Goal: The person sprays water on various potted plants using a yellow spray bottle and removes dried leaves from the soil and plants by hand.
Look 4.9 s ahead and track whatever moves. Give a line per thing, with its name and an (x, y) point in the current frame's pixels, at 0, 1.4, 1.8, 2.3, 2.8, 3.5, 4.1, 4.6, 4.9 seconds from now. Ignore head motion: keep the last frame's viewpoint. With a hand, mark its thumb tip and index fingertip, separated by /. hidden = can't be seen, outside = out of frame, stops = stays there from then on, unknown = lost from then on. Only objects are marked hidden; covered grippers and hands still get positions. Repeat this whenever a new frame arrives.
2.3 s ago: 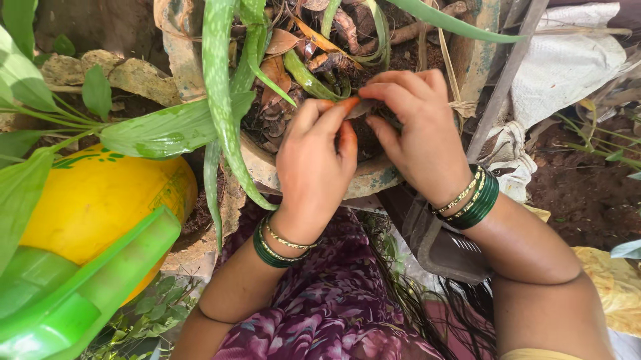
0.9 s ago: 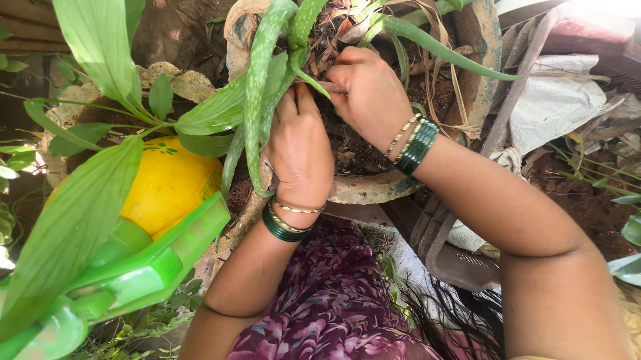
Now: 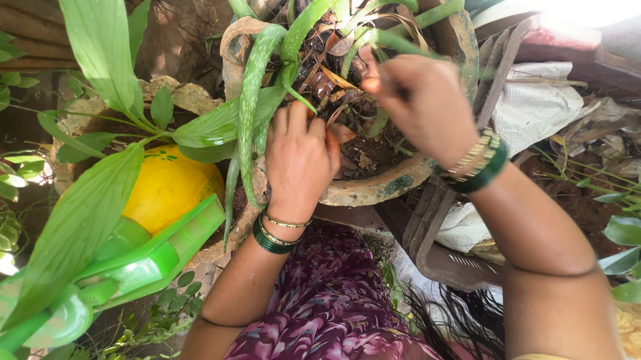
bunch of dried brown leaves: (340, 130) (342, 118) (358, 111) (397, 98) (535, 156) (511, 122) (511, 122) hidden hidden
left hand: (327, 135)/(321, 131) (339, 138)/(331, 127) (351, 130)/(344, 113) (389, 133)/(387, 94) (561, 205)/(529, 136) (528, 180)/(519, 154) (447, 156)/(449, 143) (339, 135)/(343, 132) (337, 135)/(339, 136)
right hand: (372, 82)/(390, 95) (358, 100)/(376, 99) (380, 120)/(375, 115) (414, 112)/(403, 86) (528, 154)/(534, 128) (529, 166)/(532, 160) (481, 152)/(478, 142) (382, 149)/(376, 146) (379, 149)/(381, 145)

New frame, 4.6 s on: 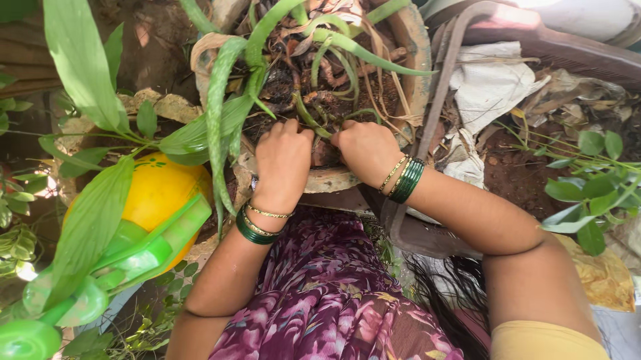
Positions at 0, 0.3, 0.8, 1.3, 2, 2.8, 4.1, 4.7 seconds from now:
bunch of dried leaves with a green aloe piece: (325, 150) (323, 152) (342, 127) (385, 88) hidden hidden hidden hidden
left hand: (301, 143)/(305, 140) (299, 144)/(302, 144) (321, 145)/(326, 128) (332, 81)/(313, 39) (323, 51)/(320, 16) (315, 42)/outside (292, 64)/(298, 43) (301, 30)/(286, 35)
right hand: (345, 152)/(340, 149) (343, 152)/(345, 148) (328, 145)/(336, 117) (374, 92)/(370, 67) (354, 46)/(368, 2) (329, 47)/(334, 30) (296, 29)/(278, 2) (315, 29)/(309, 15)

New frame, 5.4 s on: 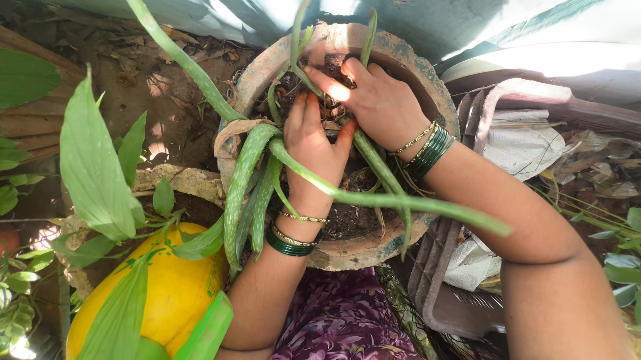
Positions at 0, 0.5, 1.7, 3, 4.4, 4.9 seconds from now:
bunch of dried leaves with a green aloe piece: hidden (345, 72) (423, 108) (555, 194) (508, 198) (509, 197)
left hand: (349, 121)/(315, 87) (325, 126)/(323, 107) (366, 157)/(359, 127) (517, 237)/(523, 197) (546, 275)/(561, 253) (419, 259)/(417, 240)
right hand: (348, 99)/(307, 70) (352, 99)/(343, 91) (430, 136)/(426, 116) (584, 226)/(581, 199) (539, 275)/(552, 244) (448, 236)/(443, 231)

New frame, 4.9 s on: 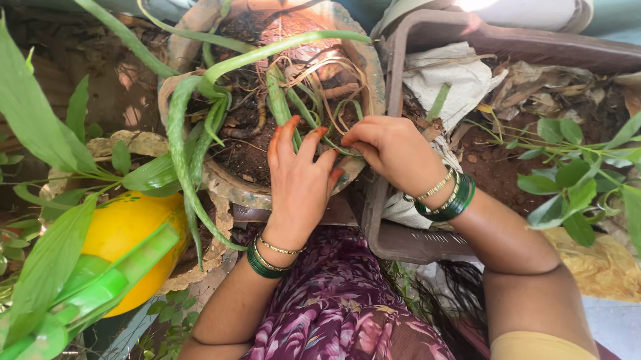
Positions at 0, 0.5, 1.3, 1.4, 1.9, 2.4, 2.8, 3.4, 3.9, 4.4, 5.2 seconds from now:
yellow spray bottle with green pump: (110, 265) (110, 265) (110, 265) (110, 265) (110, 265) (110, 265) (110, 265) (110, 265) (110, 265) (110, 265) (86, 277)
small dried leaf scrap: hidden hidden hidden hidden (352, 132) (464, 156) hidden hidden hidden hidden hidden
left hand: (336, 173)/(331, 154) (303, 161)/(296, 153) (298, 136)/(289, 129) (298, 136)/(289, 129) (312, 140)/(315, 130) (432, 170)/(436, 157) (457, 199)/(469, 185) (444, 184)/(443, 168) (275, 205)/(225, 170) outside outside
right hand: (354, 145)/(349, 140) (329, 155)/(323, 155) (329, 153)/(328, 143) (329, 148)/(326, 141) (368, 146)/(365, 136) (472, 167)/(475, 153) (459, 209)/(469, 187) (437, 190)/(446, 168) (270, 189)/(272, 132) outside/(65, 283) (88, 348)/(109, 311)

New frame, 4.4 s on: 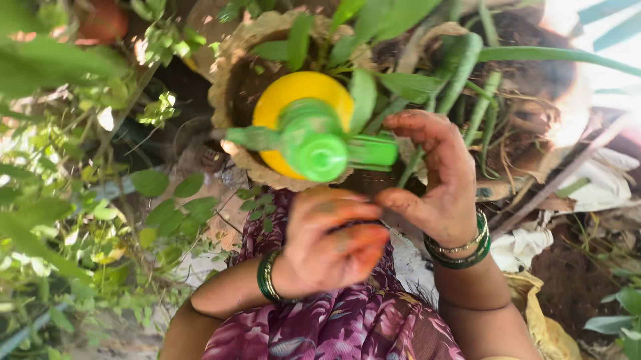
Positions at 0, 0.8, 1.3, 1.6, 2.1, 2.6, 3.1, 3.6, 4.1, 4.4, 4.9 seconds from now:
yellow spray bottle with green pump: (306, 125) (273, 136) (313, 134) (383, 159) (474, 199) (554, 229) (622, 200) (597, 169) (579, 155) (582, 153) (582, 159)
left hand: (384, 229)/(378, 226) (290, 179)/(261, 160) (371, 183)/(343, 144) (561, 250)/(590, 185) outside outside outside outside (587, 69)/(610, 35) (575, 42)/(606, 0) (562, 80)/(599, 38)
right hand: (386, 199)/(405, 125) (308, 197)/(322, 176) (362, 209)/(382, 169) (475, 257)/(503, 177) (575, 281)/(591, 248) outside/(640, 298) outside outside (604, 118)/(613, 122) (604, 109)/(614, 113) (598, 105)/(614, 108)

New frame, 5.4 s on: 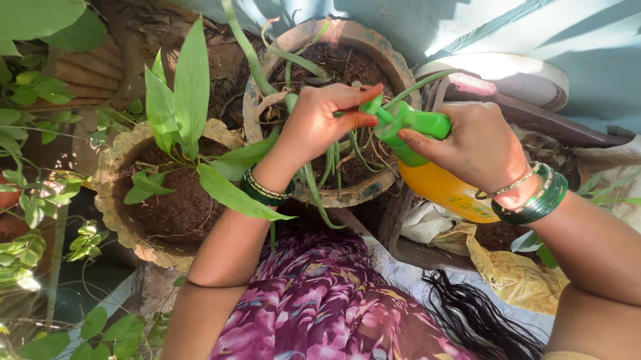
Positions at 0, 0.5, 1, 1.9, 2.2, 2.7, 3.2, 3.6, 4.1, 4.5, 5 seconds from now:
yellow spray bottle with green pump: (439, 168) (436, 166) (436, 171) (437, 171) (438, 172) (443, 168) (452, 168) (463, 166) (465, 169) (464, 173) (458, 169)
left hand: (376, 122)/(379, 86) (371, 136)/(375, 99) (368, 131)/(374, 101) (364, 129)/(370, 99) (364, 131)/(367, 101) (360, 131)/(364, 102) (365, 136)/(366, 107) (370, 144)/(374, 112) (374, 149)/(380, 116) (378, 143)/(382, 114) (387, 120)/(391, 89)
right hand: (405, 139)/(427, 131) (408, 148)/(427, 139) (433, 136)/(420, 159) (403, 125)/(433, 152) (400, 123)/(431, 153) (398, 121)/(433, 144) (393, 137)/(439, 143) (400, 147)/(444, 144) (415, 146)/(435, 155) (407, 144)/(448, 158) (425, 116)/(446, 146)

